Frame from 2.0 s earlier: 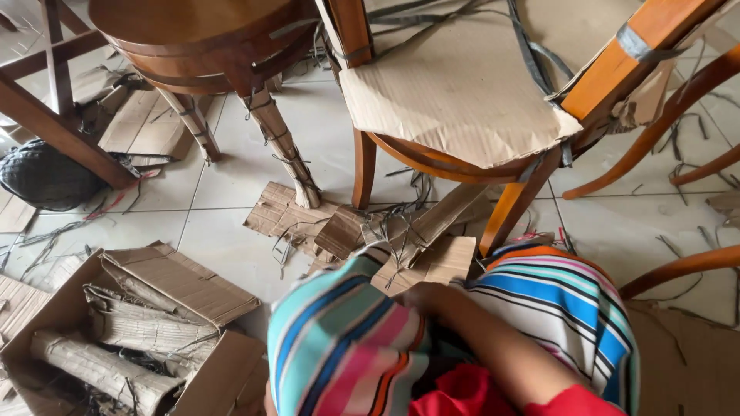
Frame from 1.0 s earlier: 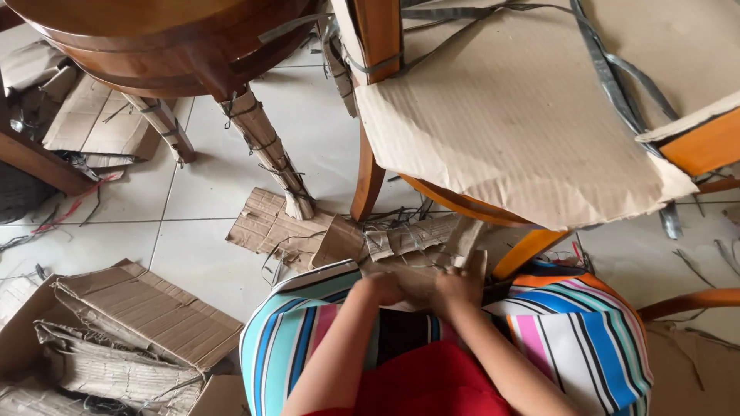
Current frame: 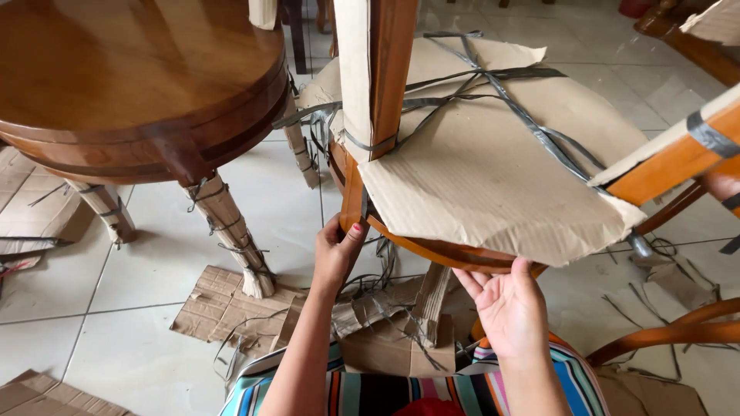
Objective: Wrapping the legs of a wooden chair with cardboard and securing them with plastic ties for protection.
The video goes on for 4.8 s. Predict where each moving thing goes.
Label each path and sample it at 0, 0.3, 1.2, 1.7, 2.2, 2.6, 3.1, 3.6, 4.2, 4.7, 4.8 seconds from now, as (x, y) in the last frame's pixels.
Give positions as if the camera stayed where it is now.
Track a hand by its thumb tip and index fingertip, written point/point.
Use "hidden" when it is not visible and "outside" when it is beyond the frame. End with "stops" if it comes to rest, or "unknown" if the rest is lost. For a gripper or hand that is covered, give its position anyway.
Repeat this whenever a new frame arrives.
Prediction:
wooden chair with cardboard-covered seat: (486, 144) (492, 130) (488, 138) (478, 157) (480, 157) (479, 173) stops
curled cardboard sleeve: (432, 298) (432, 298) (432, 298) (432, 298) (432, 298) (440, 300) (448, 302) (456, 303) (443, 319) (429, 327) (421, 327)
left hand: (360, 225)/(362, 221) (368, 213)/(362, 220) (398, 260)/(386, 252) (407, 285)/(388, 278) (442, 300)/(415, 284) (423, 343)/(385, 306) outside (421, 399)/(404, 395) (400, 379)/(390, 373) (421, 351)/(411, 321) (407, 341)/(396, 327)
right hand: (524, 256)/(479, 248) (543, 224)/(492, 217) (579, 229)/(525, 227) (574, 235)/(540, 239) (566, 241)/(544, 236) (487, 292)/(478, 305) (442, 351)/(423, 333) (451, 340)/(444, 342) (442, 354)/(451, 349) (442, 349)/(436, 329) (447, 340)/(438, 322)

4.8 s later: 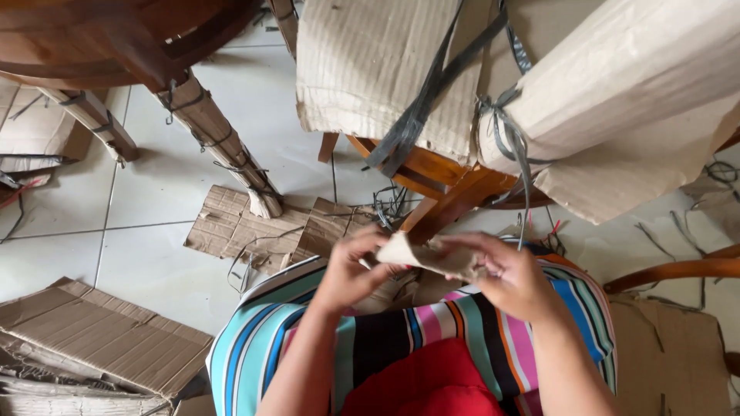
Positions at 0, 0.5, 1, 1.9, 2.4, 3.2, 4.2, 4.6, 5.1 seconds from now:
curled cardboard sleeve: (419, 261) (393, 246) (388, 251) (437, 230) (444, 235) (440, 232) (425, 232) (431, 226) (439, 227)
dark gray plastic tie: hidden hidden (480, 246) (482, 219) (488, 224) (475, 232) (422, 218) (388, 239) (443, 246)
left hand: (411, 268)/(400, 254) (390, 259)/(382, 256) (384, 259)/(379, 256) (431, 231)/(414, 207) (432, 237)/(415, 207) (430, 230)/(407, 226) (426, 200)/(432, 213) (427, 216)/(423, 203) (442, 237)/(449, 231)
right hand: (455, 269)/(447, 250) (408, 256)/(416, 255) (491, 229)/(486, 236) (479, 231)/(483, 220) (464, 251)/(482, 251) (476, 235)/(477, 229) (427, 227)/(447, 206) (419, 222)/(462, 197) (449, 226)/(474, 236)

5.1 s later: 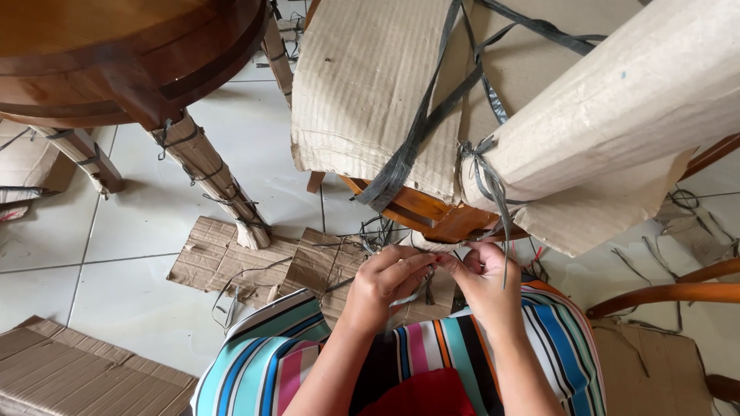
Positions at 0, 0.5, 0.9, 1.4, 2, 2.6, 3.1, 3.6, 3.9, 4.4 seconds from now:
curled cardboard sleeve: (425, 254) (428, 248) (409, 252) stops
dark gray plastic tie: (430, 273) (456, 263) (460, 265) (446, 268) (425, 264) (416, 262) (419, 249) (423, 259) (416, 255) (407, 266)
left hand: (429, 264)/(435, 258) (441, 264)/(449, 255) (437, 268)/(451, 254) (437, 270)/(443, 263) (412, 263)/(408, 262) (391, 248)/(397, 248) (388, 226)/(392, 233) (409, 248)/(407, 240) (407, 249)/(409, 251) (420, 255)/(419, 252)
right hand: (435, 253)/(459, 262) (461, 267)/(468, 281) (435, 300)/(437, 301) (451, 281)/(453, 271) (444, 277)/(435, 272) (432, 280)/(436, 273) (448, 276)/(447, 276) (439, 294)/(439, 292) (437, 293)/(437, 291) (416, 279)/(416, 279)

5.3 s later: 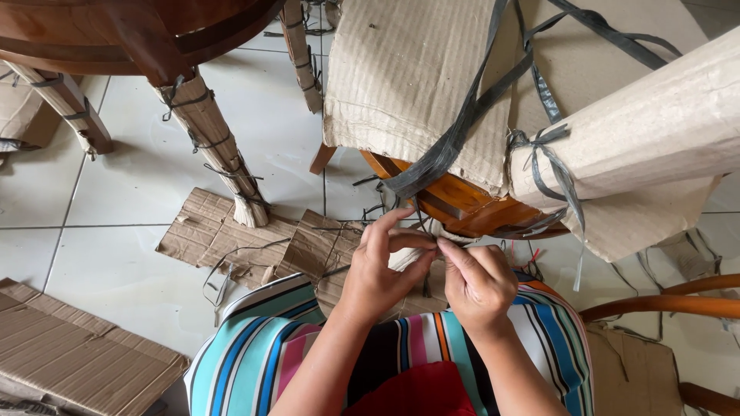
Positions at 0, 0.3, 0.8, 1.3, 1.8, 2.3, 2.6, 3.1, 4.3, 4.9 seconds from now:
left hand: (432, 255)/(414, 212) (430, 256)/(416, 216) (432, 251)/(409, 219) (424, 257)/(400, 206) (426, 258)/(402, 225) (431, 253)/(416, 225) (427, 246)/(414, 248) (428, 255)/(400, 237) (406, 248)/(389, 250) (374, 317)/(363, 305)
right hand: (447, 242)/(439, 242) (443, 239)/(434, 241) (446, 244)/(438, 245) (441, 261)/(436, 258) (433, 263)/(435, 258) (444, 262)/(442, 258) (448, 257)/(444, 256) (442, 253)/(440, 253) (460, 267)/(452, 260) (431, 297)/(434, 288)

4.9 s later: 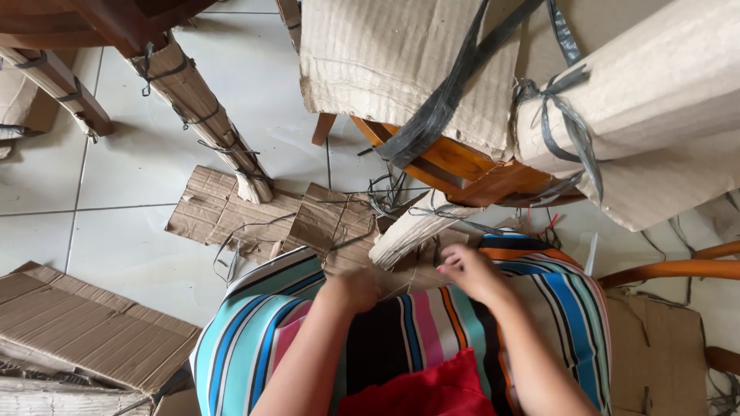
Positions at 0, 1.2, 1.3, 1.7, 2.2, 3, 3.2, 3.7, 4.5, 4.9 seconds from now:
dark gray plastic tie: hidden (445, 274) (452, 259) (466, 229) (446, 220) (424, 260) (425, 250) (419, 241) (423, 237) (418, 242)
left hand: (386, 289)/(375, 277) (431, 270)/(435, 275) (440, 279)/(442, 281) (394, 247)/(395, 241) (397, 217)/(402, 208) (414, 265)/(400, 269) (410, 256)/(423, 253) (426, 261)/(425, 263) (423, 231)/(418, 224) (412, 235)/(416, 249)
right hand: (443, 270)/(446, 260) (459, 264)/(448, 279) (459, 255)/(446, 262) (474, 239)/(468, 236) (463, 221)/(458, 227) (433, 278)/(430, 270) (424, 278)/(423, 272) (425, 258)/(417, 246) (436, 252)/(419, 248) (433, 256)/(424, 259)

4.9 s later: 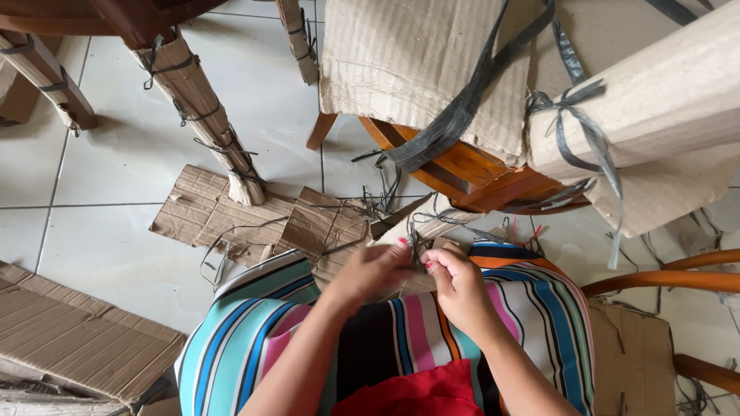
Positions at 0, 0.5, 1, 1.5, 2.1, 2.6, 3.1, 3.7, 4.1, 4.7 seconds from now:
dark gray plastic tie: (415, 247) (411, 243) (414, 232) (406, 227) (411, 233) (416, 235) (400, 232) (405, 235) (406, 229) (409, 225)
left hand: (410, 241)/(411, 255) (386, 224)/(393, 230) (390, 186)/(400, 190) (391, 202)/(394, 203) (405, 214)/(412, 217) (415, 219)/(412, 221) (411, 228)/(407, 230) (411, 234)/(404, 234) (408, 236)/(401, 220) (403, 236)/(391, 218)
right hand: (429, 261)/(421, 264) (436, 259)/(426, 253) (431, 260)/(426, 265) (419, 263)/(416, 272) (426, 259)/(420, 269) (438, 254)/(430, 267) (409, 231)/(401, 239) (410, 242)/(408, 235) (409, 238)/(405, 233) (418, 235)/(412, 231)

